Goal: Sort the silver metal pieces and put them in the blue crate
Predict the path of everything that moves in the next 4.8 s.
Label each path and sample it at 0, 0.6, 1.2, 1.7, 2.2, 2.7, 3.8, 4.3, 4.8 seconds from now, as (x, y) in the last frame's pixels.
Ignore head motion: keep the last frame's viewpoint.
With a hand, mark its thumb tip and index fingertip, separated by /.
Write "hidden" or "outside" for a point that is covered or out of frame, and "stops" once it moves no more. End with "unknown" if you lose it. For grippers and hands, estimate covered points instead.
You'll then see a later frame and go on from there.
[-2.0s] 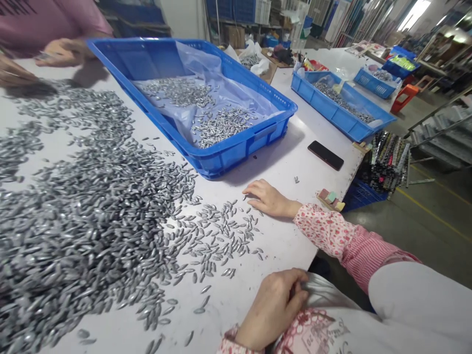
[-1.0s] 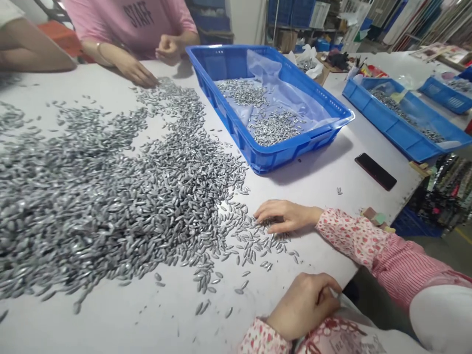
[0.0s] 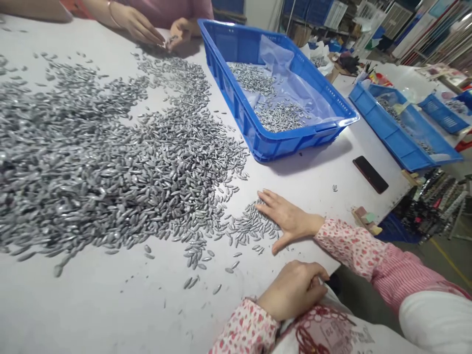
handful of silver metal pieces: (252, 222) (233, 230) (277, 85) hidden hidden hidden hidden hidden hidden
handful of silver metal pieces: hidden hidden (261, 225) (261, 225) (262, 230) (220, 251) (236, 227) (271, 80) hidden
right hand: (272, 256)/(255, 208) (227, 245)/(233, 234) (271, 58)/(269, 75) (273, 72)/(268, 80) (280, 261)/(257, 216) (237, 290)/(220, 260) (231, 236)/(242, 227) (266, 70)/(271, 88) (266, 189)/(265, 186)

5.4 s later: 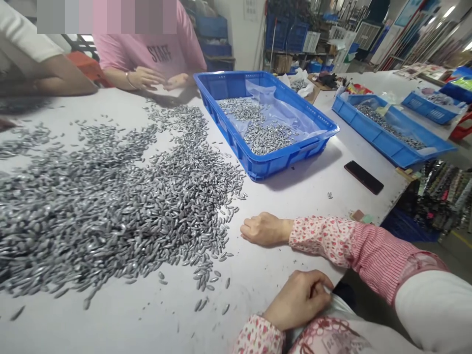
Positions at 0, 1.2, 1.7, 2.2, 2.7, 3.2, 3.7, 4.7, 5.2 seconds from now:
small bunch of silver metal pieces: (244, 231) (247, 227) (260, 224) (282, 131) hidden hidden hidden hidden hidden
batch of silver metal pieces: hidden hidden hidden hidden (199, 218) (218, 255) (229, 248) (229, 248) (230, 255)
right hand: (241, 236)/(247, 232) (250, 238)/(250, 231) (267, 240)/(265, 235) (282, 140)/(276, 138) (203, 223)/(191, 207) (229, 248)/(225, 251) (267, 205)/(257, 207) (264, 216)/(253, 216) (231, 269)/(235, 272)

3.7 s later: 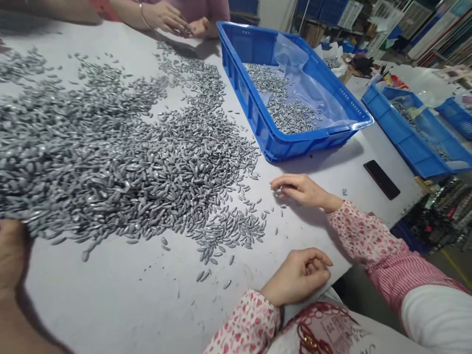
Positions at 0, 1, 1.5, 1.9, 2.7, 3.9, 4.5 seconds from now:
batch of silver metal pieces: (237, 228) (237, 228) (236, 233) (246, 227) (248, 225) (263, 218) (266, 218)
left hand: (335, 279)/(333, 271) (337, 289)/(338, 281) (339, 303)/(343, 292) (340, 302)/(346, 292) (342, 306)/(348, 295) (338, 302)/(345, 296) (336, 301)/(344, 296)
right hand: (282, 190)/(272, 190) (278, 201)/(267, 199) (236, 247)/(238, 251) (282, 210)/(275, 214) (262, 224)/(262, 226) (281, 229)/(279, 226) (284, 221)/(283, 219)

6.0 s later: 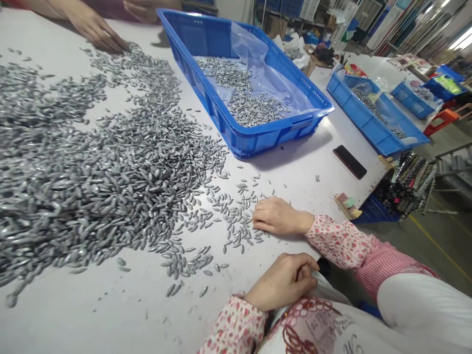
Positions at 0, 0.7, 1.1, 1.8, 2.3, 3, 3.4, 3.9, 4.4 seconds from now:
right hand: (252, 226)/(258, 225) (245, 234)/(247, 234) (239, 228)/(242, 230) (234, 230)/(239, 230) (233, 235)/(241, 233) (235, 236)/(239, 236) (240, 239)/(246, 239) (239, 248)/(242, 244) (238, 245)/(247, 240)

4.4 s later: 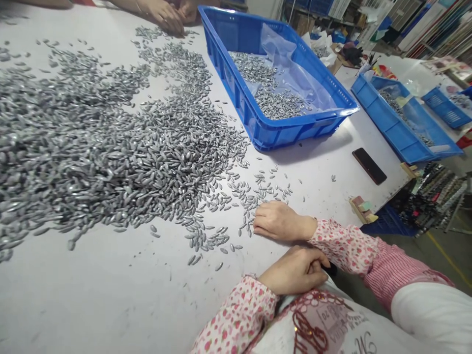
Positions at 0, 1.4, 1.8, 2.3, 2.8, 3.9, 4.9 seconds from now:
right hand: (252, 230)/(260, 227) (234, 243)/(242, 239) (238, 240)/(243, 238) (239, 243)/(244, 238) (228, 248)/(231, 243) (220, 230)/(225, 229) (236, 245)/(243, 242)

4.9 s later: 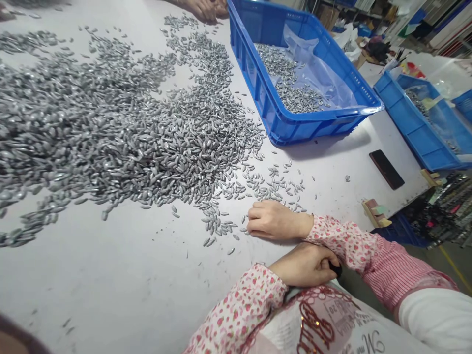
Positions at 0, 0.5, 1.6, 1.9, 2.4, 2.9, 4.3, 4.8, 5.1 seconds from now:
batch of silver metal pieces: (268, 189) (270, 191) (275, 195) (275, 195) (271, 197) (265, 196) (267, 202) stops
right hand: (248, 232)/(254, 231) (244, 233)/(251, 232) (313, 196)/(312, 196) (301, 204)/(303, 206) (282, 201)/(281, 198) (272, 199)/(270, 198) (267, 190)/(270, 190) (264, 202)/(268, 202) (274, 195)/(274, 196)

